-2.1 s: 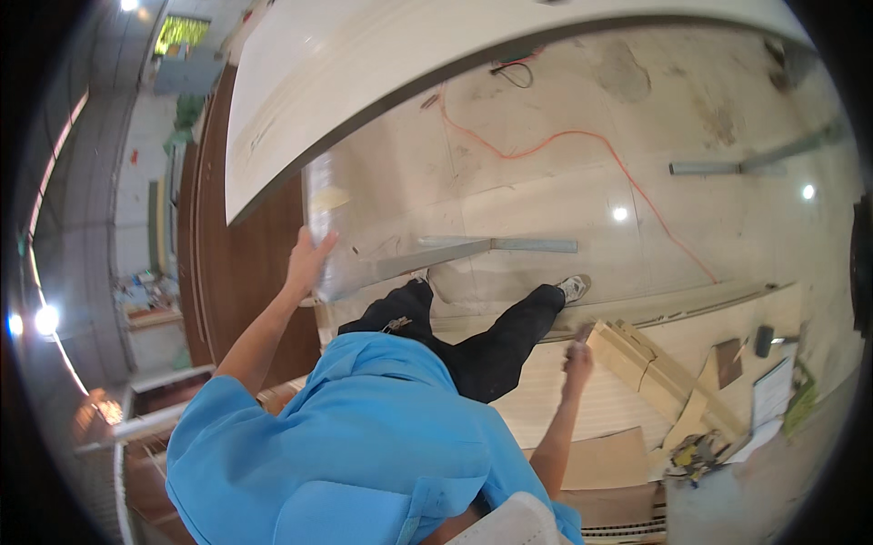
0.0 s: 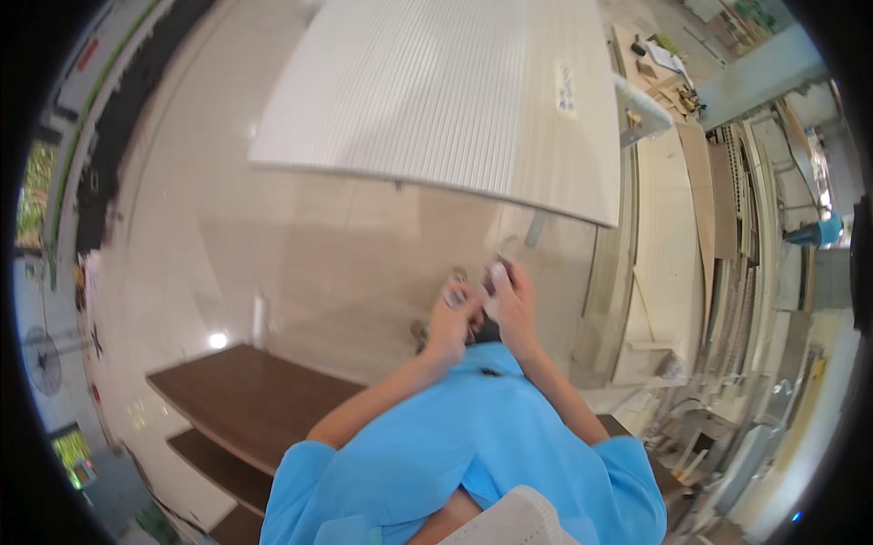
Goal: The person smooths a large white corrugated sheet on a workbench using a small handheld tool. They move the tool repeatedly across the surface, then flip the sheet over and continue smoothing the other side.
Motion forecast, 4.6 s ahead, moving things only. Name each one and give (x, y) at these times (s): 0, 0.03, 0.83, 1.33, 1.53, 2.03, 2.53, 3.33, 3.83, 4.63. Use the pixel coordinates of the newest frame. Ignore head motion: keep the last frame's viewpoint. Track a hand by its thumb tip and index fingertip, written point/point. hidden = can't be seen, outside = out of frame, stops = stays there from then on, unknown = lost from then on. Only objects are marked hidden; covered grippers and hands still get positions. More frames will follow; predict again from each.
folded dark red sandpaper: (496, 272) (505, 268) (612, 255) (615, 253) (601, 239) (527, 204) (534, 208) (534, 215) (535, 206) (548, 205)
small silver utility knife: (454, 296) (462, 290) (505, 131) (526, 108) (532, 106) (415, 66) (416, 76) (416, 79) (416, 79) (432, 81)
left hand: (480, 289)/(472, 295) (489, 289)/(479, 293) (526, 145)/(510, 132) (538, 112)/(522, 109) (542, 111)/(528, 106) (426, 69)/(416, 71) (424, 78)/(409, 79) (426, 79)/(411, 81) (424, 80)/(409, 82) (426, 85)/(422, 85)
right hand: (493, 265)/(483, 261) (504, 261)/(494, 257) (621, 250)/(607, 253) (624, 245)/(613, 248) (607, 232)/(596, 236) (533, 199)/(528, 205) (532, 201)/(535, 209) (532, 203)/(536, 204) (532, 206)/(534, 207) (541, 216)/(549, 211)

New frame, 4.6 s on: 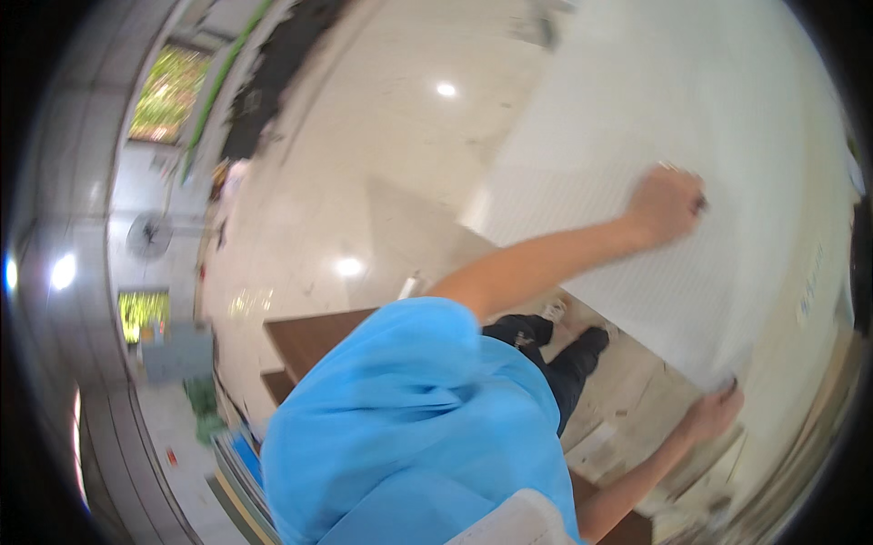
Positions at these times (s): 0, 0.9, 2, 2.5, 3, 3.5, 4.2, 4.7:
folded dark red sandpaper: (728, 384) (701, 445) (713, 406) (726, 389) (722, 393) (715, 403) (723, 385) (719, 389)
small silver utility knife: (700, 203) (693, 197) (685, 185) stops
left hand: (692, 205)/(688, 201) (691, 201)/(685, 195) (693, 193)/(676, 184) stops
right hand: (718, 393)/(726, 389) (693, 447)/(703, 440) (722, 389)/(720, 393) stops

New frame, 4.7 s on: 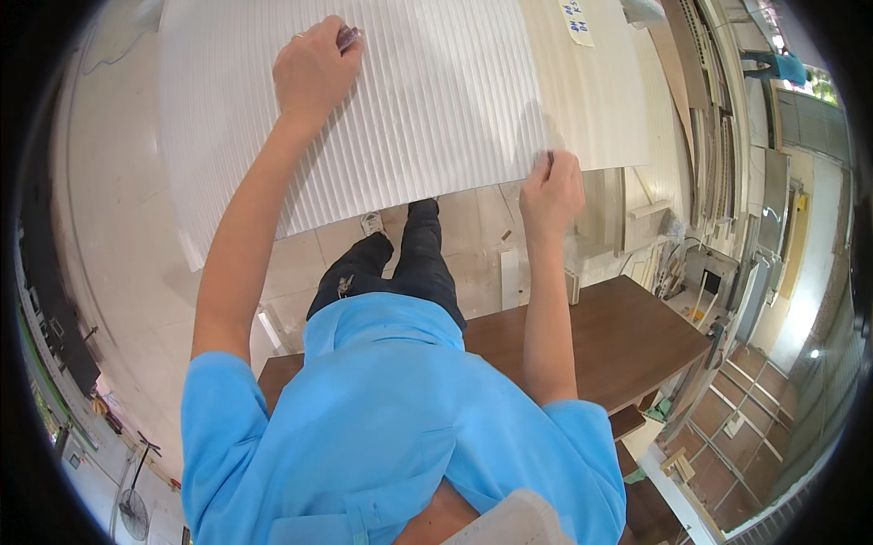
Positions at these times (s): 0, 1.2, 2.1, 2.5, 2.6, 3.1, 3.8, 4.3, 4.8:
folded dark red sandpaper: (550, 162) (559, 169) (551, 157) (552, 188) (551, 208) (545, 181) (545, 170) (552, 195) (537, 169)
right hand: (544, 161)/(548, 165) (552, 160)/(555, 164) (545, 158)/(549, 162) (543, 172)/(548, 175) (542, 190)/(547, 193) (537, 162)/(541, 165) (538, 161)/(542, 164) (543, 193)/(545, 194) (532, 161)/(535, 166)

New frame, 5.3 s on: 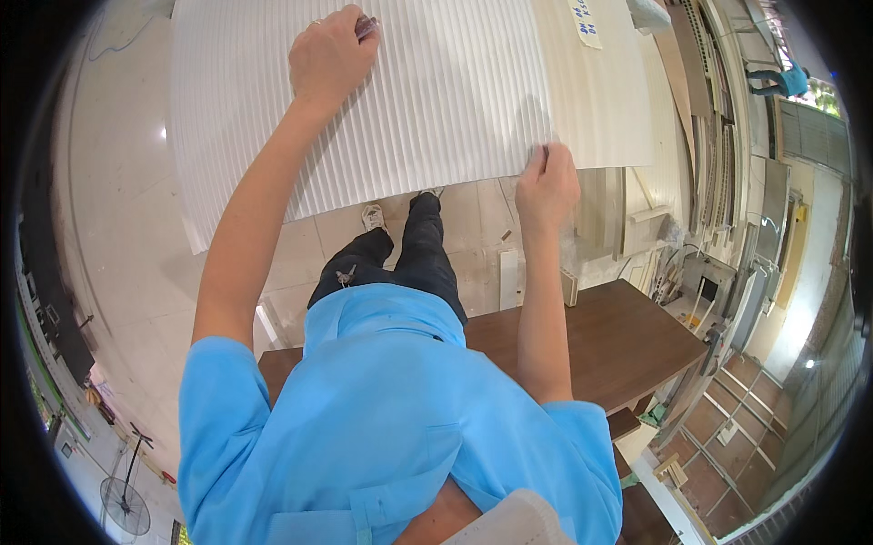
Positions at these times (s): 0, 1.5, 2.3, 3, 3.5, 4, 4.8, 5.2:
folded dark red sandpaper: (544, 155) (541, 156) (556, 198) (489, 222) (477, 234) (471, 239) (460, 246) (463, 250)
small silver utility knife: (366, 26) (366, 25) (365, 24) (434, 214) (438, 231) (430, 232) stops
left hand: (374, 28)/(354, 33) (374, 28)/(355, 36) (374, 29)/(352, 37) (464, 232)/(457, 218) (455, 238)/(466, 247) (459, 242)/(457, 251) stops
right hand: (539, 161)/(540, 166) (534, 159)/(538, 163) (547, 189)/(547, 192) (513, 214)/(504, 210) (501, 224)/(485, 217) (491, 229)/(474, 220) (476, 237)/(482, 215) (486, 243)/(495, 220)

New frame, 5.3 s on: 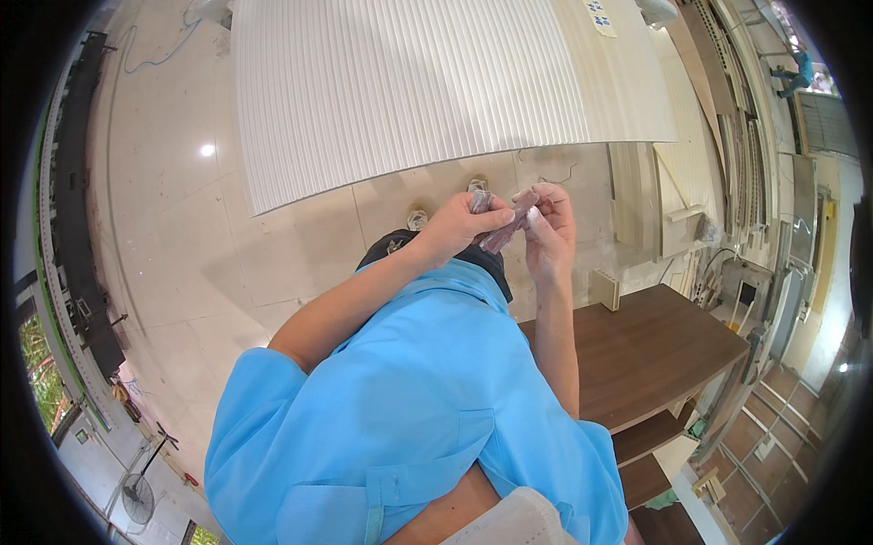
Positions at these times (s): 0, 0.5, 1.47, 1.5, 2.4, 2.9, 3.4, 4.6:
folded dark red sandpaper: (513, 218) (516, 217) (589, 162) (587, 164) (579, 135) (607, 183) (584, 132) (582, 144)
small silver utility knife: (480, 203) (488, 213) (306, 90) (308, 91) (317, 86) (316, 85) stops
left hand: (509, 212)/(509, 222) (510, 215)/(509, 229) (320, 76)/(316, 78) (323, 78)/(318, 80) (332, 77)/(325, 80) stops
right hand: (535, 211)/(538, 186) (530, 199)/(523, 191) (580, 155)/(581, 160) (579, 155)/(581, 159) (574, 135)/(578, 138) (597, 167)/(598, 169) (582, 131)/(584, 133) (580, 137)/(582, 143)

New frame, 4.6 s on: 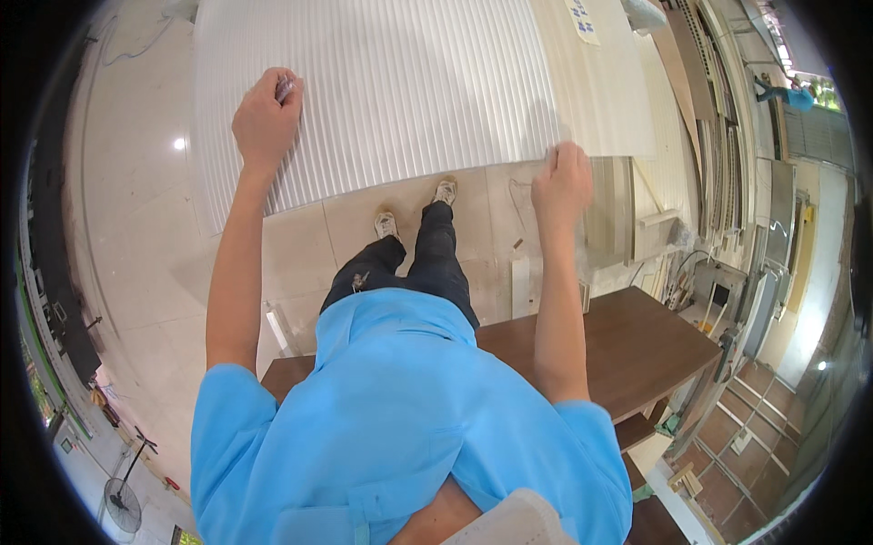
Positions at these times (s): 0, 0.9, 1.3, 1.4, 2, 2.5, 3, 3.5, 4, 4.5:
folded dark red sandpaper: (554, 157) (562, 156) (563, 163) (559, 149) (558, 187) (562, 147) (560, 168) (543, 148) (543, 162) (545, 159)
right hand: (552, 149)/(554, 155) (557, 149)/(560, 153) (556, 140)/(559, 147) (557, 146)/(559, 153) (557, 171)/(559, 174) (562, 142)/(564, 146) (549, 160)/(551, 160) (538, 148)/(541, 151) stops

